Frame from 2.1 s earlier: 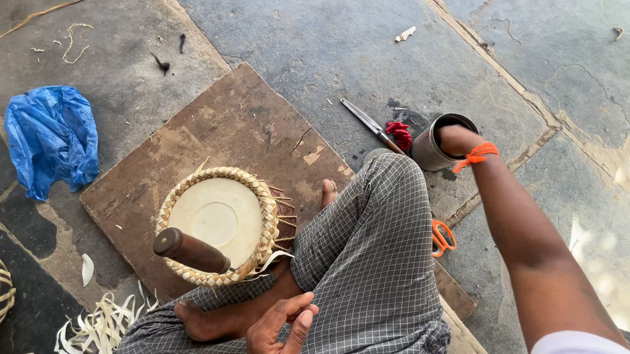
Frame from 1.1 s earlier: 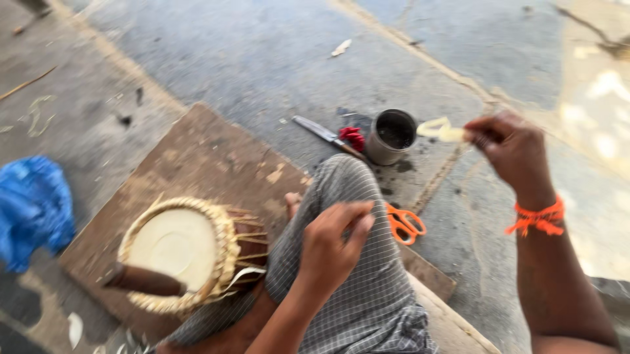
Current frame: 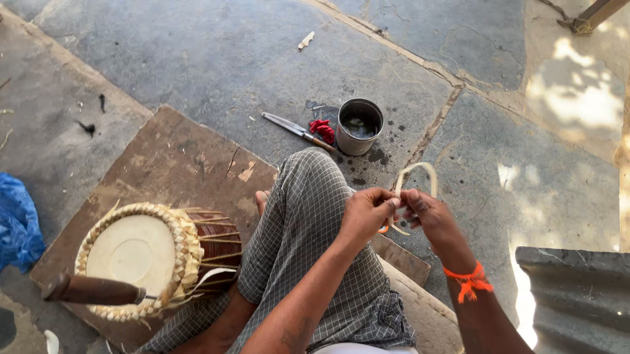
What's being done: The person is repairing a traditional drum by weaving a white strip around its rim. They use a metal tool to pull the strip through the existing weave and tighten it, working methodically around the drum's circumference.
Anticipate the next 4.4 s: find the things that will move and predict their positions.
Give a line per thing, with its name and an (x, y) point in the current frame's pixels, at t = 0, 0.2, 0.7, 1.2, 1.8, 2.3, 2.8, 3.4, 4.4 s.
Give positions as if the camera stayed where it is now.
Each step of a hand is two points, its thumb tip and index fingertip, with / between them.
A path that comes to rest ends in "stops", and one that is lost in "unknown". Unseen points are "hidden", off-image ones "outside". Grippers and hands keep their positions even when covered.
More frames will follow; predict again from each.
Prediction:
long white hide strip: (413, 169) (431, 174) (413, 173) (411, 173) (339, 176) (325, 196) (316, 187) (294, 192) (248, 286)
left hand: (396, 198)/(397, 200) (402, 210)/(402, 213) (390, 213)/(391, 215) (376, 226)/(382, 224) (340, 202)/(346, 199) (308, 179)/(305, 178) (239, 139)/(243, 143) (287, 208)/(295, 203) outside/(239, 353)
right hand: (417, 191)/(399, 194) (418, 173)/(405, 176) (430, 136)/(421, 139) (434, 119)/(433, 114) (382, 180)/(383, 170) (341, 212)/(337, 211) (413, 244)/(403, 249) (468, 195)/(453, 173) (271, 223)/(268, 225)

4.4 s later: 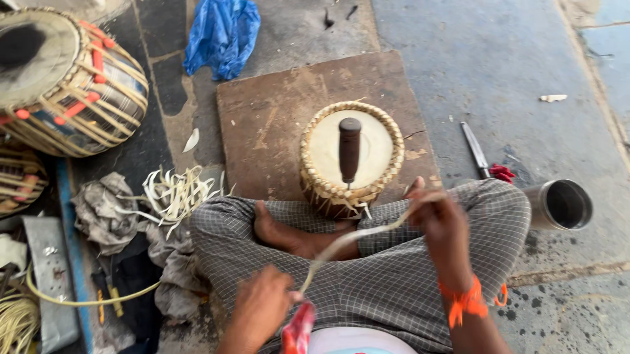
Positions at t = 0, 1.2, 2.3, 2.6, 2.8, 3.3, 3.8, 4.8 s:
long white hide strip: (359, 234) (319, 223) (326, 234) (325, 235) (325, 236) (281, 230) (281, 230) (332, 224)
wooden-handled awl: (349, 151) (349, 151) (349, 151) (349, 151) (349, 151) (349, 151) (323, 162) (325, 132)
small drum with braided rim: (351, 159) (351, 159) (351, 159) (351, 159) (351, 159) (351, 159) (351, 159) (334, 138)
left hand: (316, 289)/(304, 277) (308, 222)/(309, 215) (328, 209)/(328, 206) (322, 209)/(323, 206) (326, 210)/(327, 207) (331, 215)/(332, 211) (335, 214)/(335, 211) (330, 201)/(321, 175)
right hand: (421, 202)/(418, 202) (429, 179)/(433, 180) (403, 197)/(404, 195) (401, 186)/(403, 183) (378, 156)/(383, 146) (453, 103)/(449, 95) (324, 132)/(327, 109) (309, 137)/(327, 107)

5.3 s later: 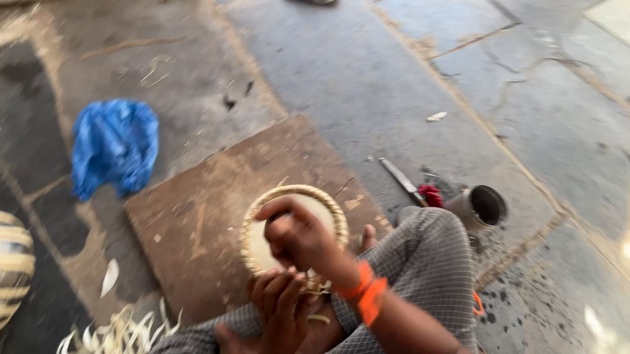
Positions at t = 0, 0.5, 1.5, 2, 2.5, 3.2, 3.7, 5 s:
long white hide strip: (317, 317) (317, 317) (326, 287) (318, 335) (343, 284) (347, 294) (355, 296) (318, 297)
wooden-handled awl: (281, 236) outside outside stops
small drum with braided rim: (293, 231) (297, 261) (313, 269) stops
left hand: (311, 301)/(297, 282) (305, 301)/(299, 292) (324, 336)/(325, 333) outside outside/(326, 348) (325, 343)/(330, 337) (325, 326)/(329, 318) (319, 312)/(324, 306)
right hand: (277, 214)/(263, 210) outside (342, 251)/(341, 260) (319, 289)/(315, 283) (337, 330)/(324, 297) (317, 301)/(316, 290) (336, 329)/(323, 290) (368, 184)/(366, 166)

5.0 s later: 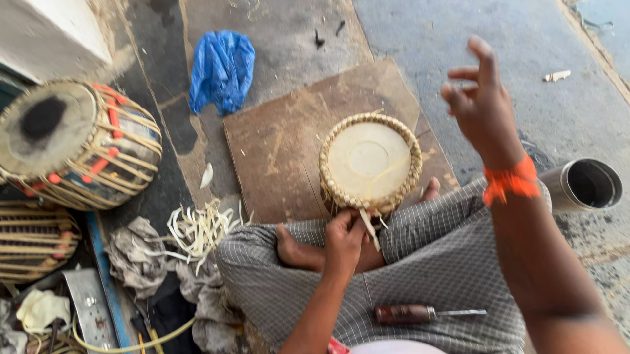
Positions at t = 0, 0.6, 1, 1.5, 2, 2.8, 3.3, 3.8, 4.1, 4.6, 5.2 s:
long white hide strip: (368, 211) (377, 123) stops
wooden-handled awl: (409, 314) (466, 271) outside (535, 154) (410, 131) (339, 141) (355, 143) (371, 146) stops
small drum with braided rim: (369, 165) (358, 154) (363, 152) (365, 153) (348, 155) (340, 156) (356, 148) (373, 158) stops
white hide lacing end: (382, 222) (382, 222) (382, 222) (382, 222) (382, 222) (382, 222) (382, 222) (382, 222) (371, 216) (369, 223) (367, 225)
left hand: (366, 217)/(372, 215) (353, 184)/(346, 167) (359, 185)/(356, 159) (365, 175)/(360, 161) (347, 178)/(347, 163) (340, 177)/(340, 159) (341, 180)/(336, 166) (339, 186)/(338, 177) (367, 208)/(361, 212) (352, 210)/(351, 214) (353, 217)/(356, 216)
right hand: (446, 97)/(449, 78) (451, 281)/(444, 252) (619, 169)/outside (478, 128)/(490, 115) (425, 104)/(409, 89) (345, 92)/(335, 107) (312, 118)/(322, 125) (435, 127)/(425, 131) (379, 228)/(380, 212) (378, 239)/(382, 233) (371, 235)/(375, 227)

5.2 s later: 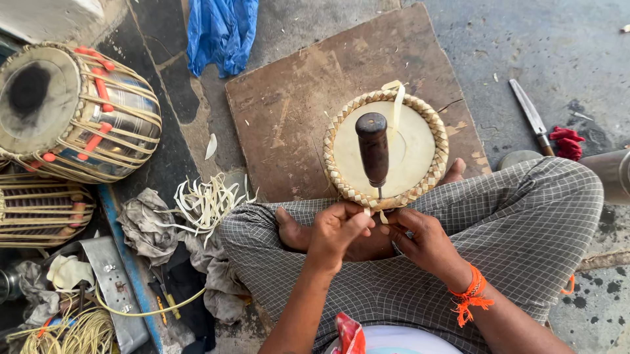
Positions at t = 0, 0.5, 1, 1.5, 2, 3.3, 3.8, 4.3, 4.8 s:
wooden-handled awl: (373, 150) (373, 150) (373, 150) (373, 150) (373, 150) (373, 150) (359, 164) (363, 164) (370, 173)
white hide lacing end: (383, 217) (383, 215) (386, 232) (379, 246) (372, 229) (368, 229) (365, 229) (364, 229) (370, 226)
left hand: (362, 217)/(366, 214) (365, 212)/(361, 214) (353, 220)/(341, 193) (358, 243)/(355, 227) (377, 237)/(376, 228) (378, 229)/(379, 223) (362, 217)/(360, 219) (361, 218)/(359, 219) (378, 215)/(374, 212)
right hand: (384, 232)/(389, 223) (385, 232)/(390, 224) (387, 250)/(390, 248) (380, 271)/(376, 271) (401, 246)/(397, 249) (417, 195)/(429, 172) (328, 117)/(327, 112) (325, 118)/(322, 114) (328, 121)/(322, 122)

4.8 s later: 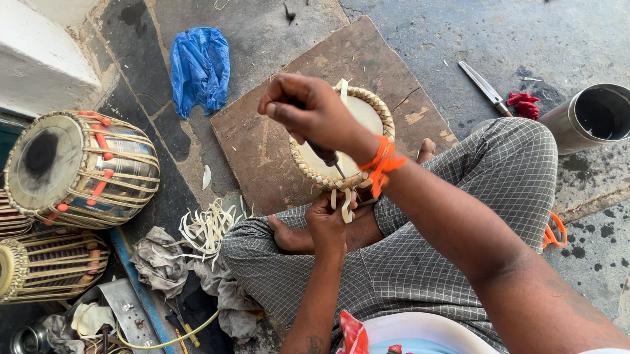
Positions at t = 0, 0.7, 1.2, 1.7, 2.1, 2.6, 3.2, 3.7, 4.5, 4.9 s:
wooden-handled awl: (322, 149) (316, 103) outside (402, 283) (402, 283) (402, 283) (402, 283) (399, 287) (421, 130) (388, 122)
small drum with braided rim: (343, 141) (344, 124) (353, 129) (344, 133) (349, 137) (347, 134) (348, 142) (351, 139) (356, 145) (350, 149)
white hide lacing end: (346, 206) (355, 192) (352, 192) (348, 193) (373, 174) (391, 178) (391, 153) (385, 142) hidden hidden
left hand: (351, 195)/(349, 193) (355, 180)/(359, 169) (359, 183)/(366, 176) (364, 186)/(345, 168) (368, 189)/(347, 169) (372, 186)/(345, 164) (371, 189)/(346, 169) (358, 183)/(340, 160) (373, 193)/(370, 178) (363, 165)/(354, 156)
right hand: (271, 108)/(268, 111) (308, 105)/(301, 74) (386, 26)/(374, 32) (386, 245)/(374, 225) (365, 172)/(366, 163) (369, 187)/(359, 162) (388, 116)/(384, 116) (411, 281)/(396, 268) (436, 162)/(413, 113) (414, 123)/(405, 95)

